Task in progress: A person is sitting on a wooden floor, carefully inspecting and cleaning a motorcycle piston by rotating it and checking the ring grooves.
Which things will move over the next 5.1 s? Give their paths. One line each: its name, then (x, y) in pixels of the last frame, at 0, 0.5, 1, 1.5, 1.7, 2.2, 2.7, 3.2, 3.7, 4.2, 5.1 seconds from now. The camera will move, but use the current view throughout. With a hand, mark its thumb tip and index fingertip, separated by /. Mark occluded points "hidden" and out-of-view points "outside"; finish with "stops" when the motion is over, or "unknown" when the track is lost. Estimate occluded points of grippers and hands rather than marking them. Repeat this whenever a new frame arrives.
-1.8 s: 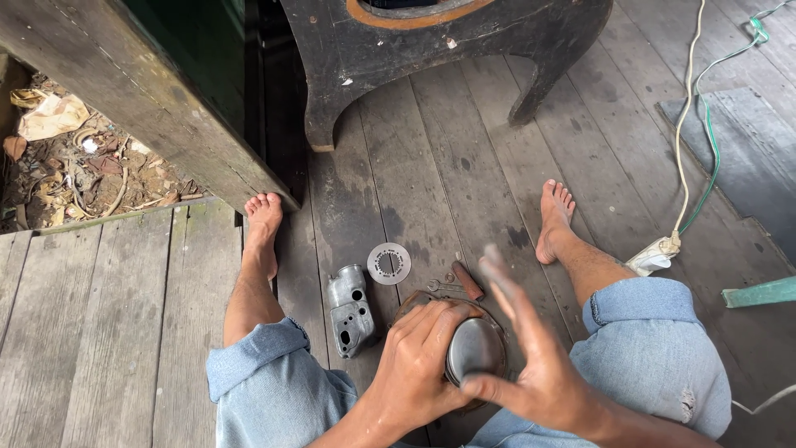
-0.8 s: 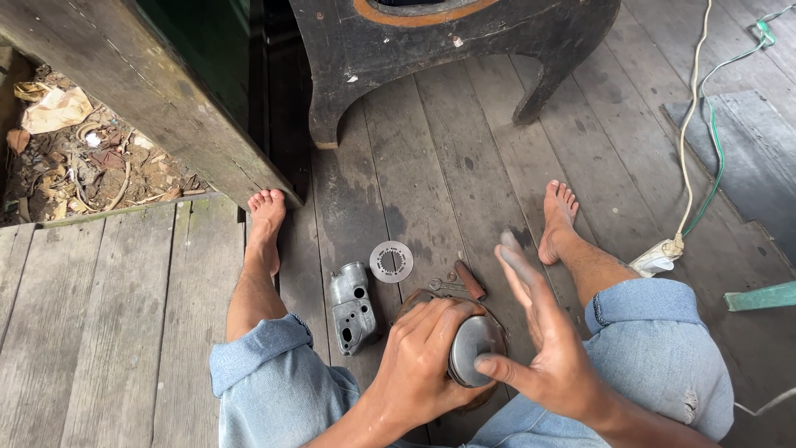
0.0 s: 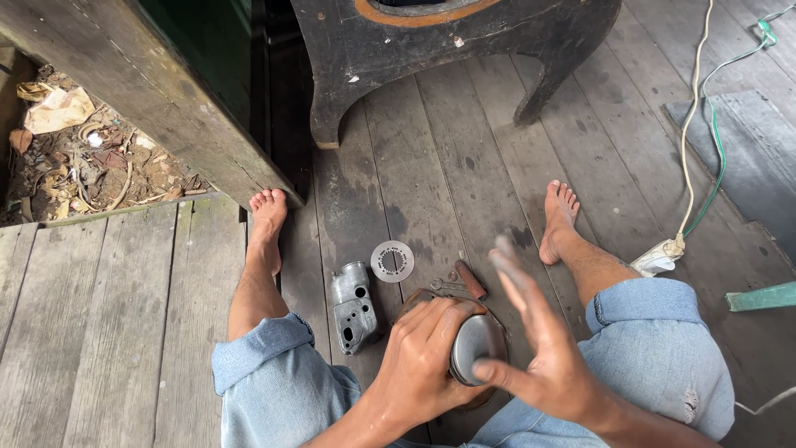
right hand: (472, 372)/(492, 257) (470, 378)/(486, 263) (466, 386)/(484, 264) (463, 392)/(481, 267) (472, 379)/(496, 258) (477, 369)/(504, 252) (478, 365)/(502, 252) (473, 374)/(491, 255) (467, 394)/(486, 262) (464, 393)/(483, 266) (475, 374)/(501, 255)

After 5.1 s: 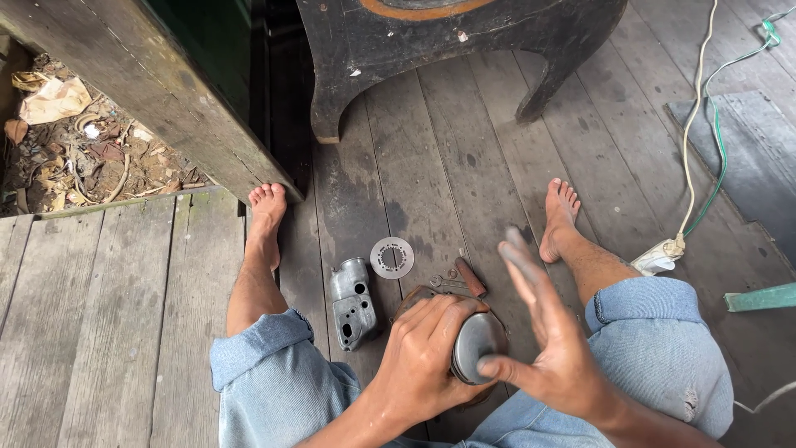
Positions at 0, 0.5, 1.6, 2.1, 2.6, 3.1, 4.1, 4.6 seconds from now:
right hand: (477, 372)/(504, 252) (475, 373)/(500, 254) (466, 391)/(491, 263) (471, 380)/(492, 260) (478, 369)/(501, 253) (481, 362)/(511, 249) (476, 375)/(498, 253) (475, 379)/(494, 253)

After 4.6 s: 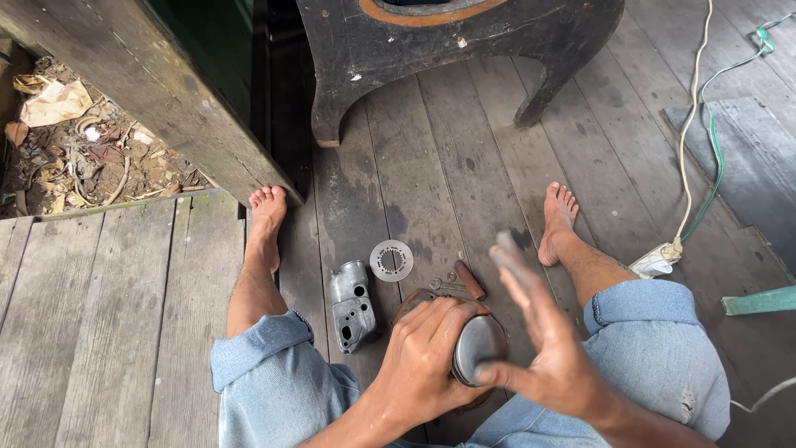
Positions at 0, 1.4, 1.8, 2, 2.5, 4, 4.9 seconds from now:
left hand: (504, 374)/(483, 312) (502, 372)/(483, 314) (498, 378)/(482, 313) (507, 387)/(482, 314) (499, 383)/(483, 316) (505, 373)/(481, 314) (507, 392)/(483, 315)
right hand: (475, 379)/(494, 254) (476, 377)/(500, 259) (471, 389)/(491, 262) (472, 397)/(488, 265) (468, 398)/(487, 266) (477, 380)/(508, 257) (468, 408)/(487, 269)

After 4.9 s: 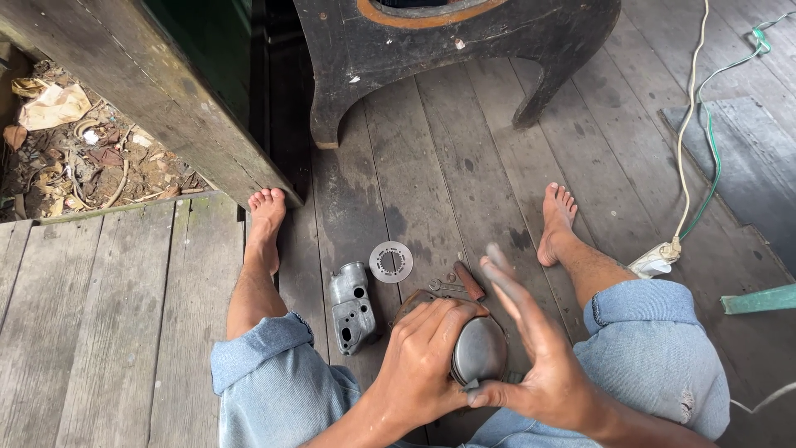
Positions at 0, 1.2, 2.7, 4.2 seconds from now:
small grey sandpaper scrap: (473, 385) hidden (487, 356) (473, 385)
left hand: (506, 391)/(482, 314) (509, 374)/(483, 314) (499, 368)/(479, 310) (504, 394)/(481, 316)
right hand: (467, 407)/(486, 268) (474, 388)/(498, 257) (478, 376)/(506, 255) (468, 403)/(486, 270)

